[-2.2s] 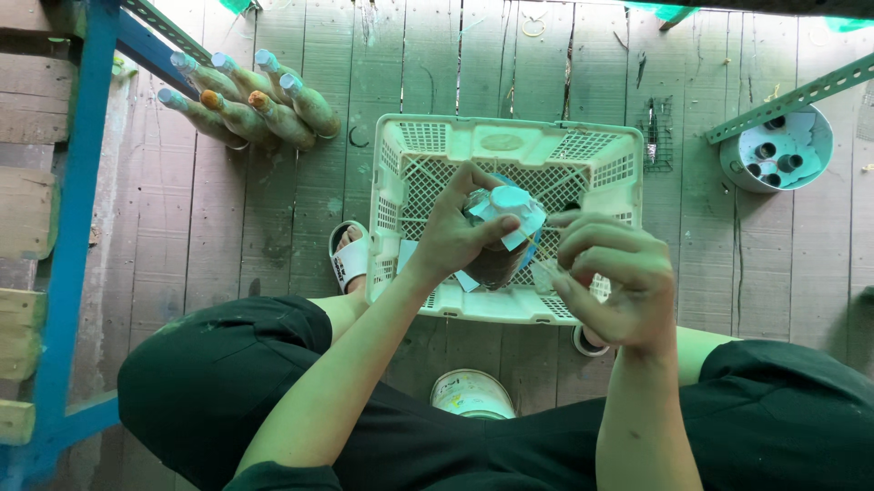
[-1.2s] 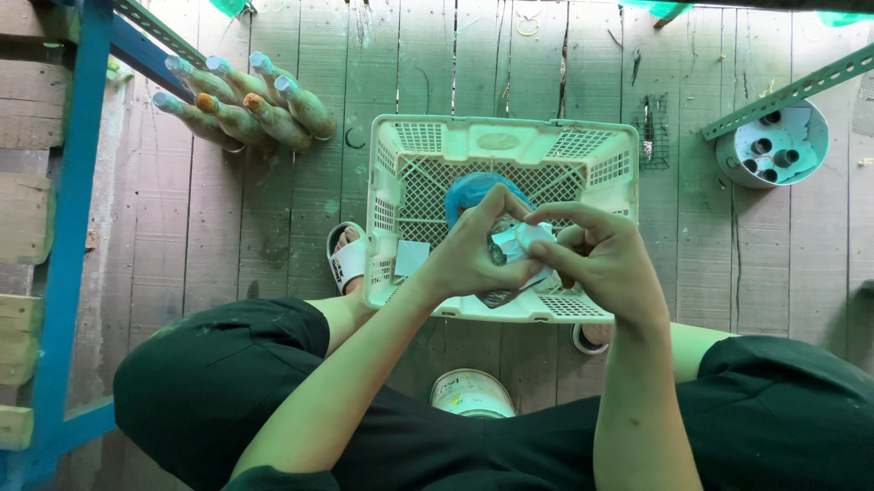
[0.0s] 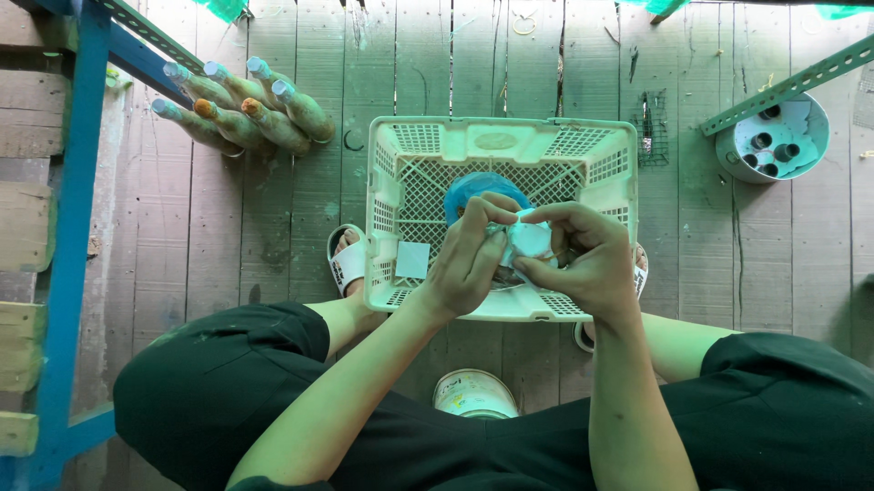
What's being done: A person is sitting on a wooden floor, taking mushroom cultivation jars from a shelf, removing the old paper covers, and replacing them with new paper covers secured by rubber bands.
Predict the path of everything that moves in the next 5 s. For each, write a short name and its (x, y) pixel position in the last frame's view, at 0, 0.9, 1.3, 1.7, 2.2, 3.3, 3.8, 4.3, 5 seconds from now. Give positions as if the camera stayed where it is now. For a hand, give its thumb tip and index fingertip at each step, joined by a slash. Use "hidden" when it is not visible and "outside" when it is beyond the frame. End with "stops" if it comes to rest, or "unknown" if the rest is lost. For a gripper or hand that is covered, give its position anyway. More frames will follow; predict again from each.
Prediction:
glass cultivation bottle: (512, 259) (503, 257) (504, 251) (499, 249) (499, 249) (515, 256) (511, 255) (515, 249) (500, 238)
white paper cover: (530, 239) (515, 231) (512, 231) (508, 229) (511, 227) (528, 240) (523, 231) (523, 221) (509, 210)
yellow rubber band: hidden hidden hidden hidden hidden (555, 237) (648, 254) (588, 220) (565, 208)
left hand: (493, 232)/(510, 223) (486, 238)/(524, 191) (543, 255)/(521, 203) (548, 270)/(517, 203) (540, 242)/(527, 200) (550, 264)/(543, 219) (543, 252)/(536, 220) (543, 241)/(535, 201) (529, 229)/(512, 186)
right hand: (514, 259)/(528, 216) (504, 256)/(521, 211) (510, 255)/(530, 217) (521, 239)/(528, 230) (526, 232)/(531, 227) (541, 253)/(551, 230) (737, 236)/(703, 282) (577, 221)/(619, 197) (507, 258)/(569, 175)

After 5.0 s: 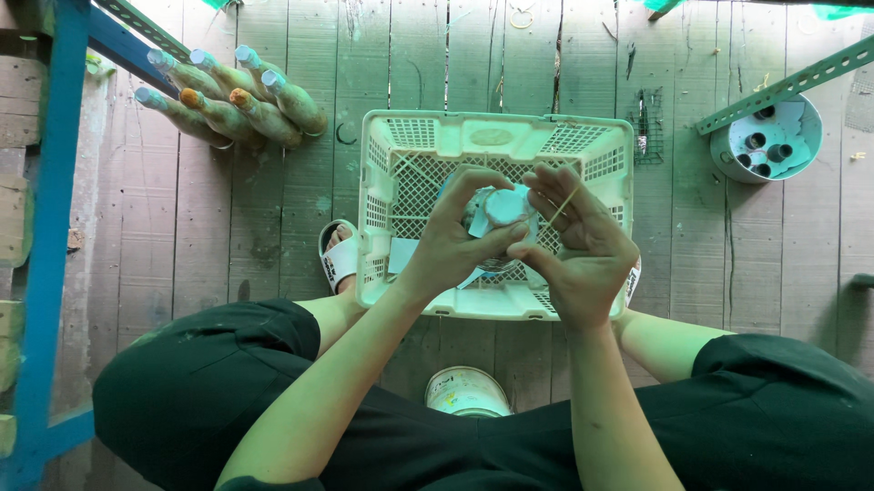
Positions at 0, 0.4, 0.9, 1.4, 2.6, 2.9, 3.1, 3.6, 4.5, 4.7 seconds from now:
glass cultivation bottle: (494, 237) (497, 241) (500, 242) (504, 243) (511, 252) (513, 255) (516, 255) (521, 249) (522, 262) (518, 264)
white paper cover: (504, 209) (512, 222) (518, 229) (520, 227) (527, 236) (528, 239) (531, 240) (543, 237) (545, 248) (536, 251)
yellow rubber band: (561, 207) (525, 199) hidden hidden hidden hidden hidden hidden hidden (539, 252)
left hand: (524, 228)/(508, 184) (525, 240)/(515, 202) (522, 250)/(508, 204) (521, 240)/(511, 214) (503, 207)/(506, 215) (498, 214)/(499, 207) (500, 220)/(520, 217) (537, 258)/(522, 225) (568, 306)/(542, 221) (557, 279)/(553, 205)
right hand: (502, 257)/(566, 173) (493, 238)/(518, 197) (496, 232)/(504, 211) (499, 229)/(512, 207) (543, 251)/(518, 207) (543, 256)/(524, 214) (545, 257)/(528, 217) (559, 253)/(550, 219) (566, 254)/(555, 230) (560, 263)/(556, 237)

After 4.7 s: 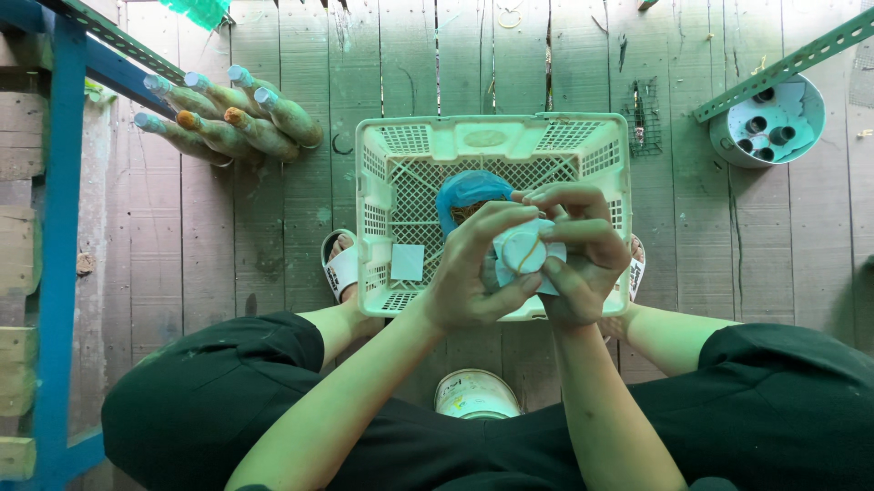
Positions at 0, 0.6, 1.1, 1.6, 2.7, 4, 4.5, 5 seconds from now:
white paper cover: (524, 254) (509, 250) (524, 265) (522, 264) (522, 270) (505, 238) (511, 251) (532, 263)
yellow rubber band: (527, 254) (514, 249) (525, 261) (521, 258) (511, 266) (506, 257) (529, 265) (548, 273)
left hand: (546, 280)/(538, 207) (523, 272)/(525, 212) (526, 290)/(511, 243) (523, 286)/(504, 243) (512, 285)/(515, 250) (496, 254)/(485, 239) (527, 278)/(494, 246) (555, 287)/(508, 272)
right hand: (549, 264)/(544, 238) (528, 236)/(523, 234) (530, 251)/(536, 249) (529, 238)/(532, 248) (510, 230)/(507, 242) (515, 256)/(514, 236) (521, 274)/(516, 234) (548, 290)/(575, 233)

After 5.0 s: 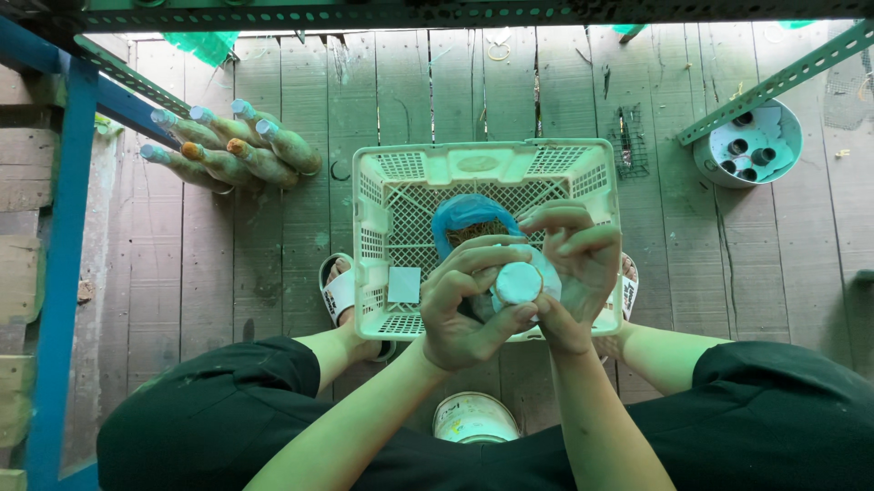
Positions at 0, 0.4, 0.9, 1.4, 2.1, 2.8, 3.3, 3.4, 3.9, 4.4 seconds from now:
glass cultivation bottle: (503, 291) (491, 292) (490, 295) (487, 298) (484, 291) (478, 287) (470, 282) (470, 282) (460, 274) (464, 278)
white paper cover: (519, 282) (505, 281) (501, 266) (503, 269) (498, 256) (490, 249) (485, 251) stops
yellow rubber band: (535, 292) (522, 289) (512, 281) (513, 284) (507, 269) (502, 262) stops
left hand: (541, 305)/(497, 292) (524, 309)/(485, 282) (504, 287)/(478, 265) (516, 317)/(481, 272) (507, 291)/(476, 258) (498, 277)/(465, 247) (485, 274)/(457, 245) (490, 277)/(461, 245) (480, 272)/(451, 235) (487, 275)/(461, 232)
right hand: (535, 308)/(559, 253) (532, 269)/(532, 267) (521, 276)/(527, 288) (528, 275)/(530, 289) (514, 264)/(514, 271) (514, 259)/(509, 268) (530, 305)/(531, 320) (525, 304)/(526, 321) (492, 345)/(529, 355) (497, 335)/(551, 350)

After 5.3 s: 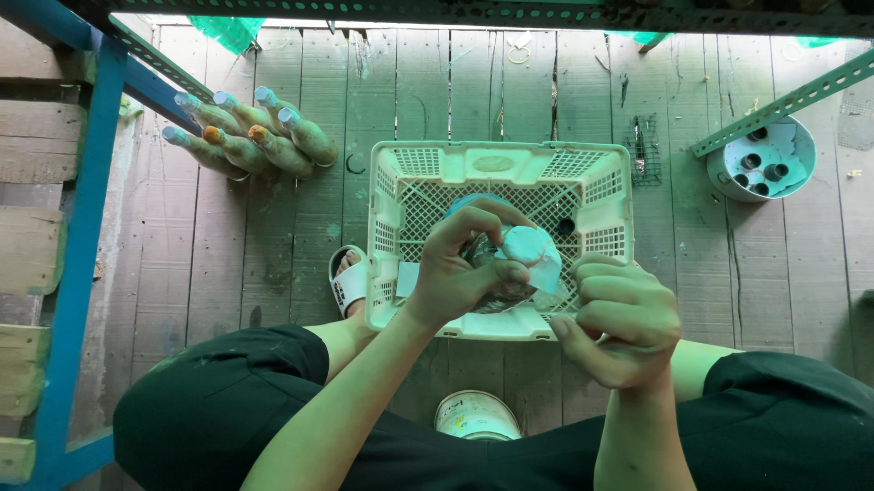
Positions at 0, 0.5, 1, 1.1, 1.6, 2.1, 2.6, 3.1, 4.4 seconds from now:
glass cultivation bottle: (501, 270) (497, 263) (491, 260) (492, 262) (484, 255) (485, 263) (501, 271) (503, 265) (507, 266)
white paper cover: (527, 248) (515, 236) (505, 229) (507, 230) (502, 232) (501, 241) (523, 254) (523, 246) (529, 238)
yellow rubber band: (546, 262) (533, 253) (524, 241) (525, 241) (524, 248) (553, 245) (555, 253) (539, 249) (518, 253)
left hand: (534, 275)/(502, 247) (520, 261)/(486, 241) (506, 253)/(470, 232) (513, 258)/(477, 235) (514, 253)/(472, 240) (519, 270)/(476, 251) (548, 292)/(505, 267) (540, 279)/(501, 249) (540, 266)/(504, 247)
right hand: (549, 315)/(591, 340) (623, 296)/(593, 310) (547, 294)/(554, 313) (532, 296)/(553, 320) (608, 271)/(569, 278) (545, 258)/(546, 219) (534, 269)/(554, 232) (544, 266)/(557, 224) (535, 254)/(537, 259)

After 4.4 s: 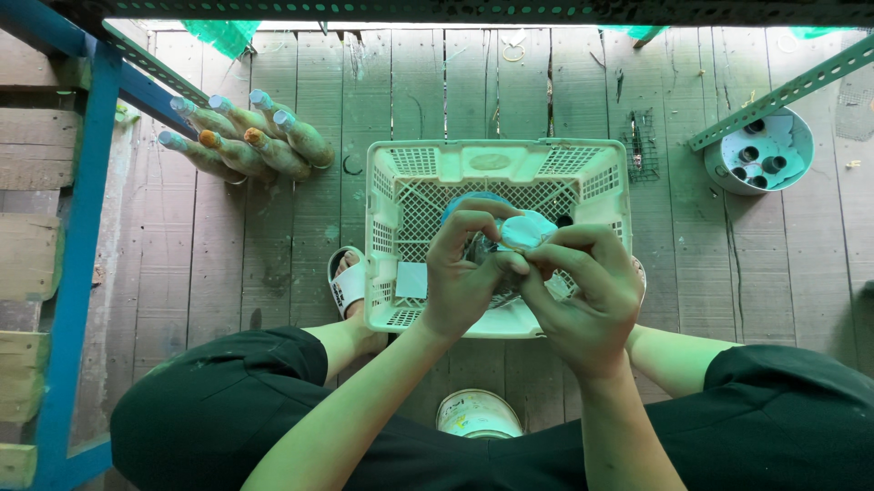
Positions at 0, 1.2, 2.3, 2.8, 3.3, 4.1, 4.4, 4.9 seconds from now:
glass cultivation bottle: (501, 262) (498, 262) (494, 264) (492, 267) (491, 261) (489, 264) (477, 258) (475, 253)
white paper cover: (523, 233) (514, 231) (511, 231) (513, 234) (504, 235) (505, 238) (489, 230) (486, 234)
yellow rubber band: (512, 248) (502, 248) (499, 246) (501, 250) (513, 247) (518, 253) (514, 249) (532, 244)
left hand: (534, 261)/(498, 242) (501, 239)/(489, 245) (488, 244)/(486, 244) (492, 245)/(496, 235) (486, 221)/(500, 211) (483, 222)/(499, 216) (460, 217)/(479, 207) (469, 234)/(481, 215)
right hand: (529, 249)/(531, 254) (522, 244)/(520, 252) (516, 248)/(518, 254) (521, 255)/(523, 261) (516, 264)/(520, 257) (539, 318)/(600, 335) (615, 265)/(593, 284) (528, 249)/(529, 212)

